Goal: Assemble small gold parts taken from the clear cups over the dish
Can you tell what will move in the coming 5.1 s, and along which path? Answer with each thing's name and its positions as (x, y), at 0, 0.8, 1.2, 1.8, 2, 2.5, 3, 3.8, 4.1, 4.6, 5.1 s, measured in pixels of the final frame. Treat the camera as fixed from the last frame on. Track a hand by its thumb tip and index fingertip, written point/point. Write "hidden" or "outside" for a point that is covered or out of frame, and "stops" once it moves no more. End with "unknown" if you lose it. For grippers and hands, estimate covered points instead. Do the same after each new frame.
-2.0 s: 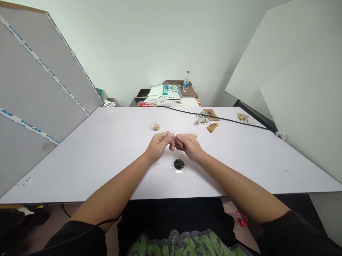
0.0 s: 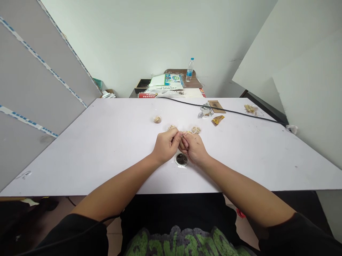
small gold jewelry piece: (180, 134) (179, 133) (176, 134) (175, 133) (173, 133) (175, 133) (177, 132) stops
left hand: (181, 133)/(175, 143) (180, 132)/(178, 142) (176, 128)/(173, 138) (175, 128)/(169, 138) (175, 127)/(169, 137) (175, 125)/(169, 137) (178, 128)/(173, 139) (180, 131)/(176, 141) stops
right hand: (182, 131)/(187, 146) (180, 131)/(184, 144) (181, 131)/(181, 143) (172, 145)/(182, 144) (168, 147)/(172, 144) (177, 134)/(176, 134) (180, 131)/(179, 136) (181, 131)/(181, 139) stops

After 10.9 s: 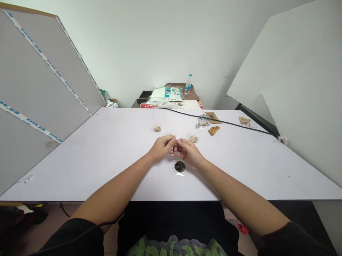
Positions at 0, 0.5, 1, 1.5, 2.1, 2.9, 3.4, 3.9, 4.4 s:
small gold jewelry piece: (176, 141) (176, 141) (175, 137) (172, 136) (171, 136) (172, 137) (170, 135) (174, 135) (201, 127)
left hand: (178, 139)/(175, 148) (177, 137)/(173, 147) (175, 136)/(171, 140) (173, 137)/(171, 139) (172, 136)/(170, 137) (174, 137)/(170, 139) (172, 136)/(169, 138) (175, 134)/(174, 135) (198, 127)/(199, 127)
right hand: (177, 139)/(175, 146) (177, 142)/(179, 148) (200, 126)/(200, 129) (192, 134)/(190, 134) (211, 141)/(205, 140) (203, 160)/(204, 162) (189, 134)/(191, 136) (207, 123)/(201, 127) (194, 143)/(194, 127)

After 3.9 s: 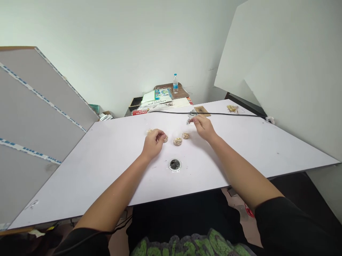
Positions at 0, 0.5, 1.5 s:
small gold jewelry piece: (164, 136) (189, 123) hidden
left hand: (165, 135)/(164, 136) (186, 124)/(188, 124) (164, 137)/(166, 133)
right hand: (192, 119)/(189, 124) (186, 139)/(184, 125) (184, 145)/(181, 132)

